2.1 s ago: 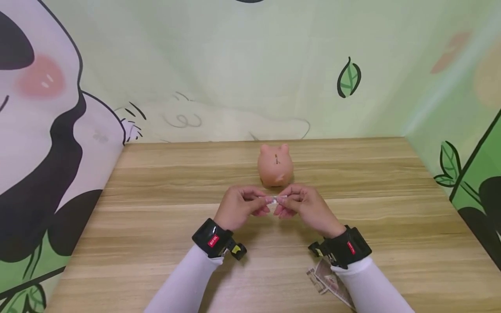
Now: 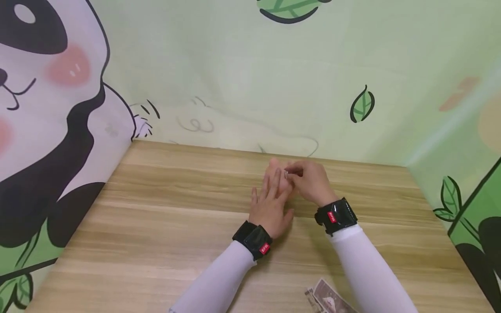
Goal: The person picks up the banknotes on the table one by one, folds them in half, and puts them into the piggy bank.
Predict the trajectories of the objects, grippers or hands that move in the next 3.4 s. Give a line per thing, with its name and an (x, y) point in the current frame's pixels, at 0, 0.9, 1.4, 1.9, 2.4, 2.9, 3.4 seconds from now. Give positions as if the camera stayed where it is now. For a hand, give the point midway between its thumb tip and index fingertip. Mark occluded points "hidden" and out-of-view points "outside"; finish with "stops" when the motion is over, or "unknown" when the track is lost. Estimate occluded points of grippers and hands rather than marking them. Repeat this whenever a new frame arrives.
right hand: (281, 170) (279, 169) (280, 179) (279, 175) (278, 176) (274, 175) (280, 183)

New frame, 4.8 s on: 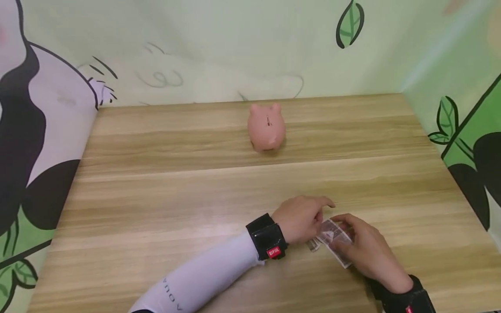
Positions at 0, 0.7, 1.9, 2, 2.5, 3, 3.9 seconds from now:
large brownish banknote: (335, 241) (299, 180) (268, 164) stops
left hand: (318, 208) (276, 173) (254, 155) stops
right hand: (322, 225) (297, 172) (269, 155) stops

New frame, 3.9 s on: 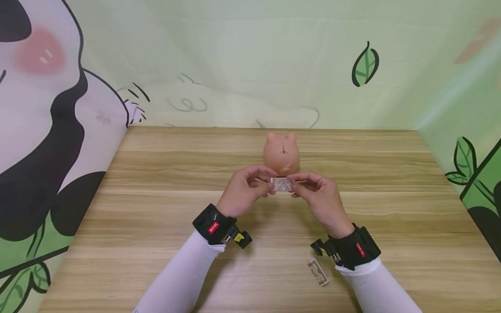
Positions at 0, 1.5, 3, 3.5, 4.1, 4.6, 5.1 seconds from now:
large brownish banknote: (283, 184) (281, 185) (284, 186) (300, 155) (285, 147) stops
left hand: (269, 179) (274, 184) (275, 181) (284, 171) (284, 170) unknown
right hand: (284, 180) (281, 181) (285, 182) (299, 154) (282, 149) (282, 147) (277, 147)

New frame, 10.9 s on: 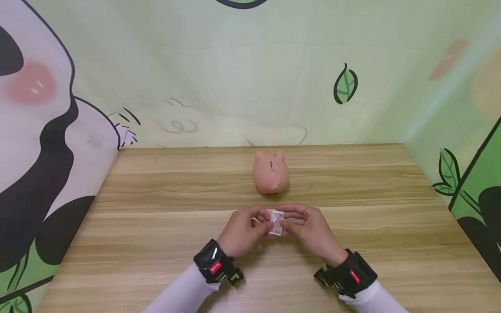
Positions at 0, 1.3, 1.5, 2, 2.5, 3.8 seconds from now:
small brownish banknote: (276, 223) (279, 224) (281, 224) (280, 225) (279, 226) (292, 183)
left hand: (267, 218) (273, 220) (274, 220) (274, 221) (276, 222) (272, 186)
right hand: (274, 212) (273, 215) (274, 215) (276, 214) (275, 215) (291, 174)

